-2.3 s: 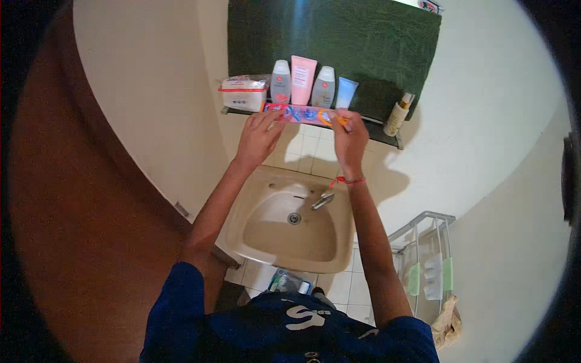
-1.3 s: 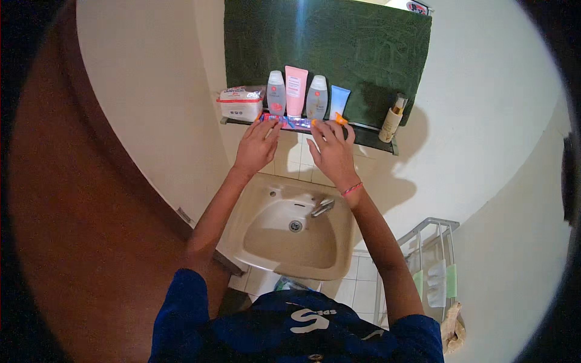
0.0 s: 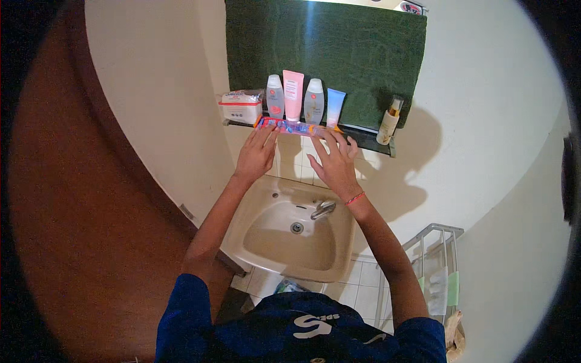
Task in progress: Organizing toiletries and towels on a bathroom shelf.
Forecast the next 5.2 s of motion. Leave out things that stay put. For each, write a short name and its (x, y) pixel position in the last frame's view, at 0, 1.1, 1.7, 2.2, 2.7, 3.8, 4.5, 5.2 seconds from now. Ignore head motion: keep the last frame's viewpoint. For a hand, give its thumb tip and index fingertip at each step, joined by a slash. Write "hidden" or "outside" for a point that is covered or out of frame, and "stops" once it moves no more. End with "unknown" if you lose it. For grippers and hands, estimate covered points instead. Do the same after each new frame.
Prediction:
mint green bottle: hidden hidden (282, 289) (282, 289) (290, 299) (293, 307) (315, 324) (368, 164)
left hand: (271, 147)/(277, 128) (275, 286)/(275, 284) (278, 319)/(278, 316) (294, 311)/(296, 311) (289, 315)/(289, 314) (297, 327)/(293, 324) (294, 326)/(310, 329) (353, 215)/(343, 190)
right hand: (313, 157)/(314, 135) (319, 303)/(314, 294) (325, 319)/(322, 313) (299, 298)/(298, 297) (289, 293)/(291, 293) (307, 302)/(307, 300) (325, 321)/(325, 302) (365, 177)/(368, 158)

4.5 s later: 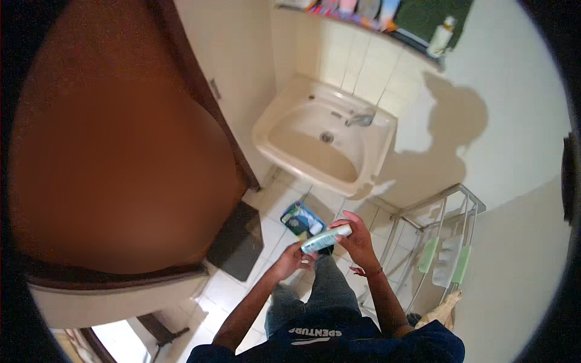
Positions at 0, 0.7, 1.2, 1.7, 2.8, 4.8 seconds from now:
mint green bottle: (325, 239) (419, 59) (406, 23) stops
left hand: (300, 239)/(315, 249) (397, 109)/(391, 80) (392, 53)/(390, 24) (393, 50)/(393, 20) (359, 67)/(355, 49) (300, 250)/(302, 251)
right hand: (336, 239)/(342, 215) (416, 71)/(420, 58) (403, 28)/(410, 21) (400, 28)/(408, 20) (407, 82)/(411, 71) (306, 234)/(306, 234)

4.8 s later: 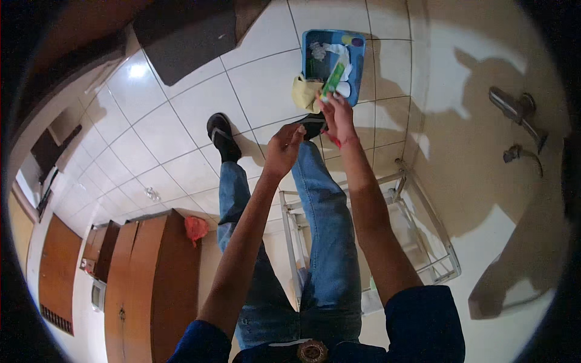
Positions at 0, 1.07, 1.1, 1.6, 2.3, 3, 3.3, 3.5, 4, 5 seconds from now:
green and white toothpaste tube: (333, 80) outside outside hidden hidden hidden hidden hidden hidden hidden
left hand: (301, 130)/(301, 128) (415, 349)/(449, 334) (436, 358)/(471, 343) unknown
right hand: (328, 95)/(326, 92) (384, 343)/(409, 325) (407, 360)/(436, 341) unknown

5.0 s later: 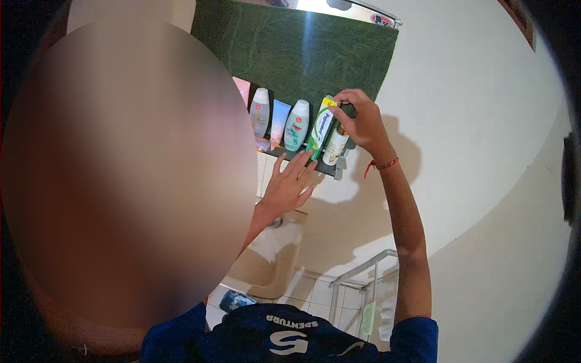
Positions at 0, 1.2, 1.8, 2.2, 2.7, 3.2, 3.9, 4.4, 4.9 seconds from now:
right hand: (336, 107)/(339, 98) (334, 105)/(336, 96) (336, 104)/(336, 101) (334, 95)/(336, 92) (330, 81)/(331, 79) (358, 114)/(360, 108) (272, 273)/(273, 272) (256, 334)/(255, 331) (250, 331)/(257, 334)

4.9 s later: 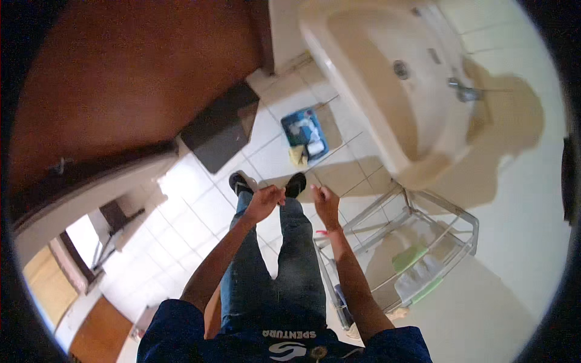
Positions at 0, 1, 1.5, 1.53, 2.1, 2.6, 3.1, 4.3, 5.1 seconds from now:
yellow cloth: (298, 155) (301, 157) (298, 157) (295, 157) (288, 170) (271, 175) (273, 145) (284, 153) (292, 123)
left hand: (283, 191)/(284, 198) (283, 177)/(283, 178) (286, 172)/(284, 168) (285, 171)/(281, 166) (277, 179)/(283, 170) (258, 195)/(258, 190) (264, 154)/(266, 146) (288, 165)/(288, 160) (295, 135)/(287, 129)
right hand: (314, 187)/(319, 194) (308, 163)/(311, 164) (306, 169)/(307, 167) (304, 170)/(305, 167) (306, 189)/(308, 179) (299, 195)/(299, 190) (308, 149)/(297, 127) (296, 166)/(306, 144) (301, 123)/(302, 120)

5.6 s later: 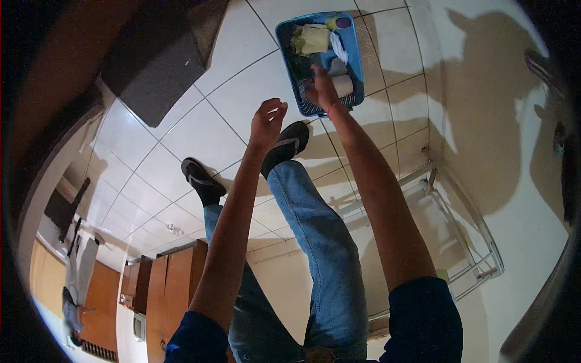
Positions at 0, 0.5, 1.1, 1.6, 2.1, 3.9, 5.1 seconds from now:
blue plastic basket: (320, 64) (320, 64) (320, 64) (310, 80) (323, 92) (314, 93) outside
small pale blue box with red logo: (309, 89) (295, 65) (281, 57) (281, 57) (281, 57) (281, 57) hidden
dark green bottle with purple cap: (298, 67) (298, 67) (283, 83) (288, 100) (306, 57) (292, 61) hidden
left hand: (272, 110)/(269, 106) (268, 89)/(266, 84) (251, 76)/(238, 65) (269, 77)/(262, 62) (284, 109)/(278, 99) (261, 96)/(237, 81) (254, 127)/(252, 125)
right hand: (293, 86)/(301, 70) (285, 66)/(298, 61) (269, 73)/(281, 64) (275, 100)/(285, 96) (288, 57)/(305, 50) (313, 126)/(308, 128) outside

